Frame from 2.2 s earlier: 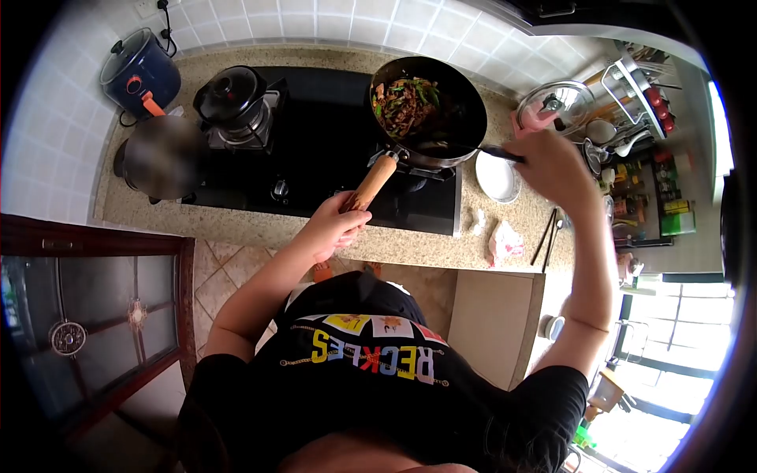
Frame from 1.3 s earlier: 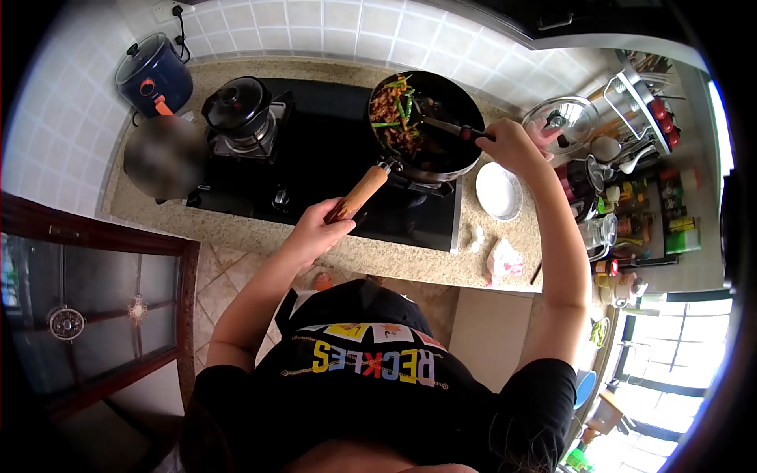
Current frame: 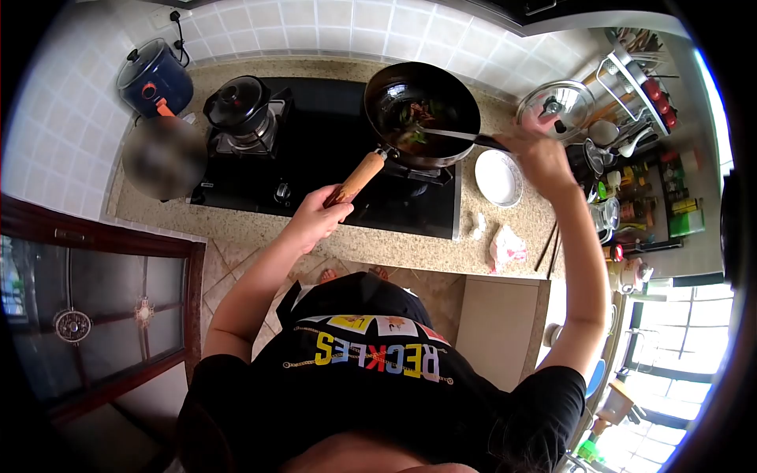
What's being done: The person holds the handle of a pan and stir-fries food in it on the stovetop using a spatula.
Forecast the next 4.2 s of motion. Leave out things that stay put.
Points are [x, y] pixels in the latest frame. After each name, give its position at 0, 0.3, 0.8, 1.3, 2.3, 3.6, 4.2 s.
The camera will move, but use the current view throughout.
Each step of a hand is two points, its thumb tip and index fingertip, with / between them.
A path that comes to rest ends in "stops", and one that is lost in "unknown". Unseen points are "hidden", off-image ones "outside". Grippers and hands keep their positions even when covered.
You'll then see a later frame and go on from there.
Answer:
metal spatula with dark handle: [459, 135] [489, 147] [445, 136] [486, 116] [468, 101] [474, 152] [487, 125]
right hand: [522, 150]/[503, 136] [553, 152]/[532, 144] [476, 162]/[477, 155] [515, 120]/[522, 124] [504, 117]/[507, 115] [526, 154]/[511, 146] [523, 121]/[526, 122]

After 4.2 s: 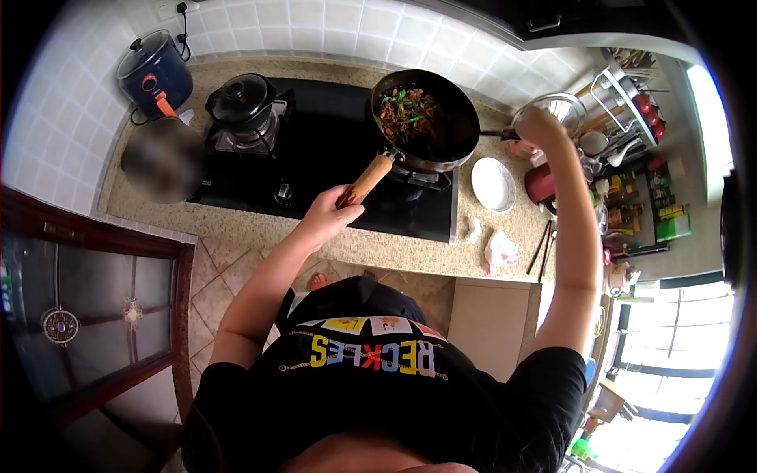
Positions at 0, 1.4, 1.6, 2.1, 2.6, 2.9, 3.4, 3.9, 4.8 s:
metal spatula with dark handle: [490, 134] [450, 126] [464, 147] [460, 128] [479, 149] [459, 131] [455, 122] [446, 147] [462, 140]
left hand: [363, 208]/[363, 198] [371, 216]/[370, 205] [368, 213]/[369, 200] [372, 216]/[372, 205] [375, 216]/[374, 206] [377, 216]/[376, 205] [376, 220]/[375, 205] [376, 218]/[375, 203] [372, 215]/[372, 201]
right hand: [523, 131]/[526, 132] [485, 148]/[474, 136] [528, 165]/[507, 152] [502, 158]/[495, 154] [541, 177]/[521, 161] [504, 162]/[497, 154] [484, 134]/[492, 137] [493, 164]/[495, 162] [528, 154]/[509, 142]

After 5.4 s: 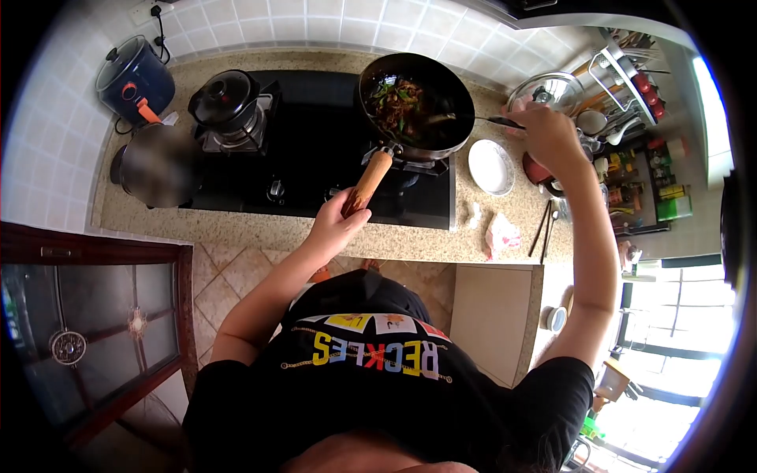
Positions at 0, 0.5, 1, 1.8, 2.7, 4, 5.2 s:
metal spatula with dark handle: [475, 117] [458, 105] [434, 106] [469, 92] [450, 139] [454, 153] [466, 103]
right hand: [532, 133]/[517, 117] [506, 118]/[507, 107] [464, 126]/[476, 128] [506, 123]/[506, 123] [498, 165]/[488, 152] [507, 190]/[491, 171] [503, 134]/[503, 130]

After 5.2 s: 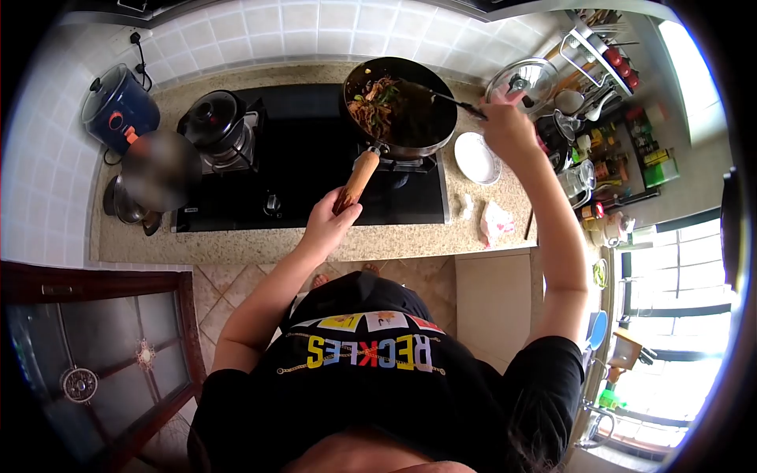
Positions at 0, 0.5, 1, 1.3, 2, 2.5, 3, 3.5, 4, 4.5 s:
metal spatula with dark handle: [447, 98] [419, 106] [431, 108] [464, 109] [434, 133] [433, 113] [458, 127] [425, 113] [428, 119] [427, 123]
right hand: [485, 124]/[485, 120] [458, 127]/[460, 125] [474, 126]/[478, 125] [488, 102]/[498, 106] [477, 139]/[474, 140] [464, 131]/[454, 118] [498, 137]/[494, 137] [472, 149]/[462, 131] [475, 151]/[473, 149] [467, 164]/[458, 143]

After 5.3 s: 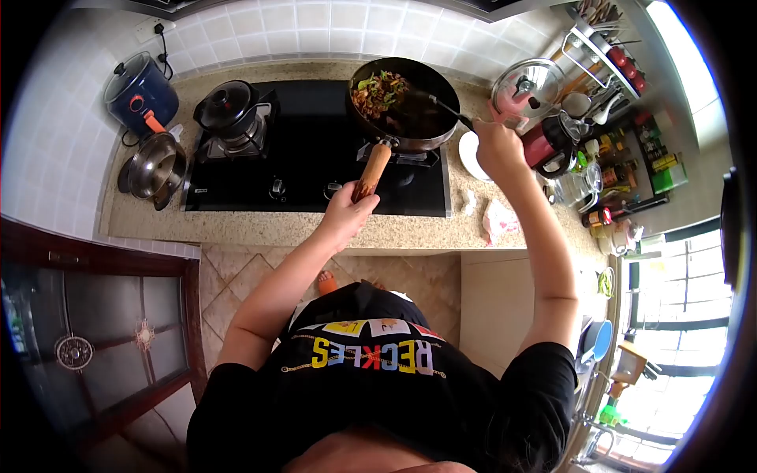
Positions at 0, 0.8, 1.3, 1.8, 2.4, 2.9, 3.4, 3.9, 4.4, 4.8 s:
black wok with wooden handle: [403, 104] [411, 107] [411, 106] [405, 104] [398, 99] [396, 96] stops
metal spatula with dark handle: [444, 105] [446, 98] [466, 122] [461, 96] [419, 97] [445, 80] [437, 103] [450, 104] [446, 93] [416, 90]
left hand: [377, 197]/[374, 192] [391, 207]/[382, 201] [391, 210]/[382, 204] [390, 208]/[380, 201] [384, 202]/[376, 191] [377, 199]/[371, 187] [370, 196]/[366, 185] [369, 195]/[366, 182] [368, 194]/[356, 193] [368, 198]/[351, 193]
right hand: [477, 137]/[476, 134] [479, 128]/[475, 126] [527, 128]/[505, 118] [493, 101]/[495, 94] [459, 109]/[463, 103] [475, 91]/[479, 88] [509, 106]/[488, 95] [499, 108]/[485, 103] [485, 93]/[490, 90] [450, 102]/[459, 104]

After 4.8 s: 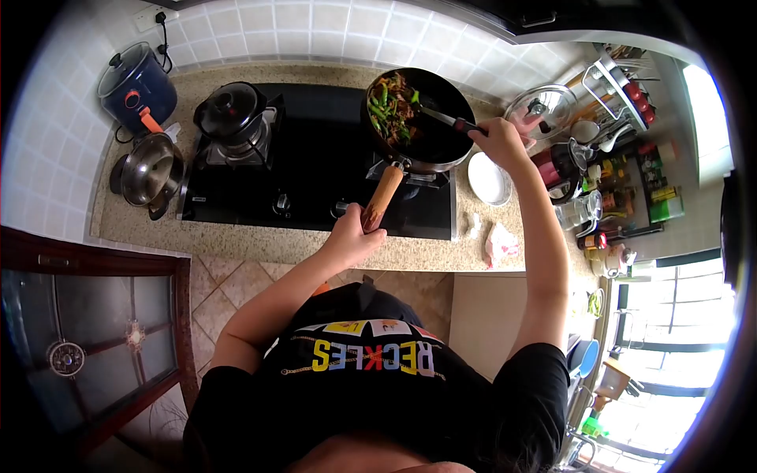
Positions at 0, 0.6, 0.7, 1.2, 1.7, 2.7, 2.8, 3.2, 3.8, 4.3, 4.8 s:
black wok with wooden handle: [420, 119] [424, 123] [425, 122] [430, 125] [433, 128] [438, 131] stops
metal spatula with dark handle: [440, 116] [454, 128] [467, 119] [480, 174] [472, 162] [479, 158] [467, 134] [483, 172] [452, 129] [463, 145] [458, 145]
left hand: [385, 231]/[367, 222] [379, 231]/[368, 238] [378, 230]/[366, 238] [379, 230]/[367, 238] [373, 236]/[361, 246] [370, 239]/[364, 253] [369, 240]/[364, 253] stops
right hand: [474, 134]/[482, 136] [493, 153]/[491, 154] [506, 146]/[502, 147] [524, 205]/[509, 186] [504, 187]/[498, 171] [516, 181]/[504, 165] [505, 177]/[494, 156] [523, 189]/[517, 181] [488, 167]/[477, 146] [497, 178]/[490, 167] [502, 180]/[483, 155]

